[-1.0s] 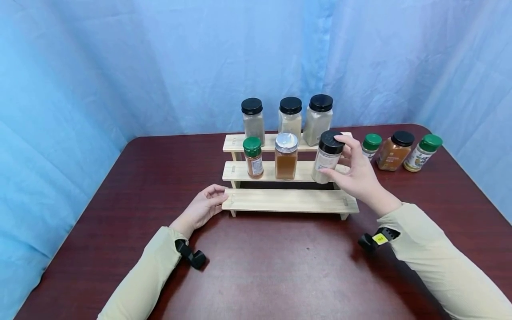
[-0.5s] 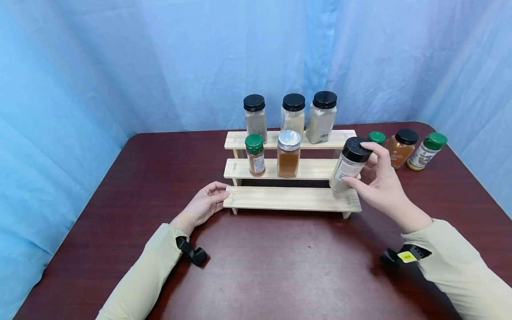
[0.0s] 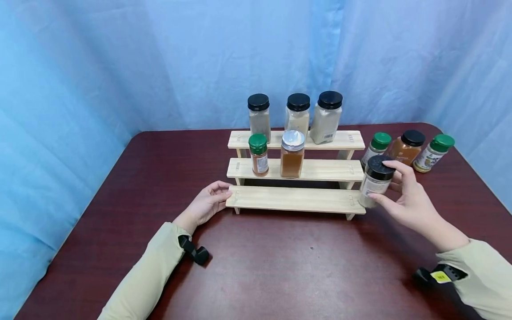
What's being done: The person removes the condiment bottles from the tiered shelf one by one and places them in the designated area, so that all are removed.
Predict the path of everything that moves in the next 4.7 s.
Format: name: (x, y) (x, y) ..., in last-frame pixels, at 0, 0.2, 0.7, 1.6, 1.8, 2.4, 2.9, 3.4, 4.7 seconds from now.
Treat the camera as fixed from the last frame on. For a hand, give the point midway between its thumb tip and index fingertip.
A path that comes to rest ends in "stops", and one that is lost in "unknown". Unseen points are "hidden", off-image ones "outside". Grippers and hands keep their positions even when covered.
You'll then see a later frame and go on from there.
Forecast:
round black-capped bottle of pale spice: (375, 181) (382, 181) (380, 185) (385, 172) (383, 171) (381, 167) stops
right hand: (380, 178) (387, 179) (385, 180) (392, 168) (391, 165) (390, 162) (389, 162) (392, 161) (333, 157)

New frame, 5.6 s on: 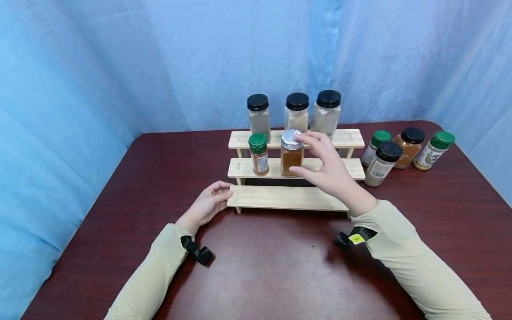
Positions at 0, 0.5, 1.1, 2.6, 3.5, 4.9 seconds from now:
square silver-lidded jar of brown spice: (292, 154) (291, 154) (292, 154) (294, 157) (320, 184) (422, 176)
right hand: (298, 152) (296, 154) (296, 156) (299, 158) (327, 188) (429, 173)

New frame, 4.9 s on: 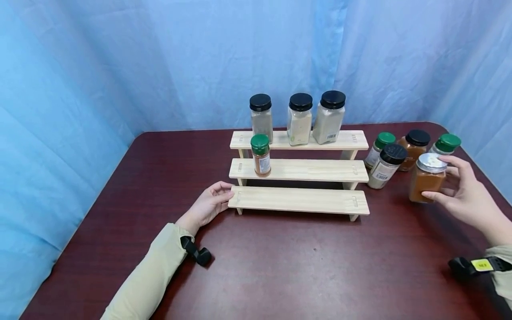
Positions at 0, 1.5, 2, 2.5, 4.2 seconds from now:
square silver-lidded jar of brown spice: (426, 179) (420, 172) stops
right hand: (433, 176) (428, 167) (431, 167) (427, 166) (415, 150)

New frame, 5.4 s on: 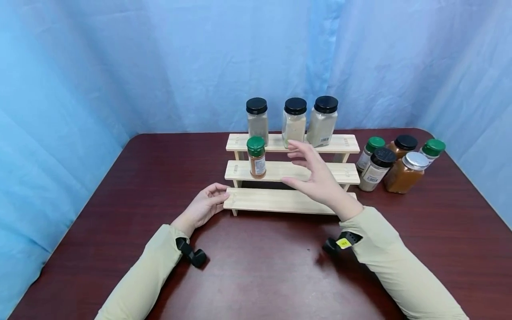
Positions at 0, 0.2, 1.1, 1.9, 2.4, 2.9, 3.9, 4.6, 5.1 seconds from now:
small green-capped bottle of red spice: (257, 157) (257, 157) (257, 157) (256, 158) (258, 158) (264, 162) (302, 186) (328, 191) (342, 189)
right hand: (290, 160) (277, 159) (262, 160) (260, 159) (263, 157) (272, 158) (311, 182) (337, 187) (353, 185)

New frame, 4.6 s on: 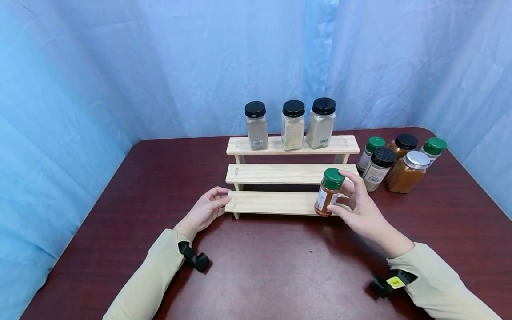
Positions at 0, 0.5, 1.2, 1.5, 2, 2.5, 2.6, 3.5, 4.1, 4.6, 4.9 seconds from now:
small green-capped bottle of red spice: (329, 192) (345, 189) (361, 190) (381, 194) (420, 193) (424, 176) (417, 174) (424, 170) (427, 167) stops
right hand: (337, 188) (354, 186) (374, 187) (398, 191) (435, 189) (449, 174) (447, 173) (447, 169) (450, 167) (450, 165) (459, 158)

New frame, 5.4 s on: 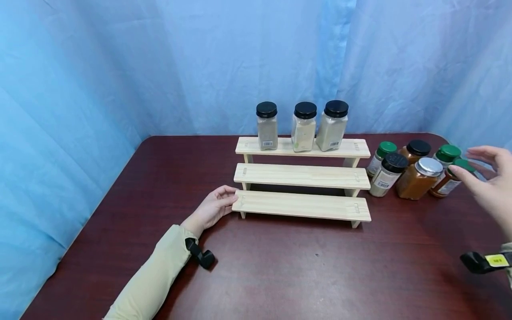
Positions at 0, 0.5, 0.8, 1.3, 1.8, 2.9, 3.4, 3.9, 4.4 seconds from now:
right hand: (462, 154) (422, 147) (402, 146) (370, 134) (347, 124) (337, 125) (336, 124) (338, 126) (341, 131)

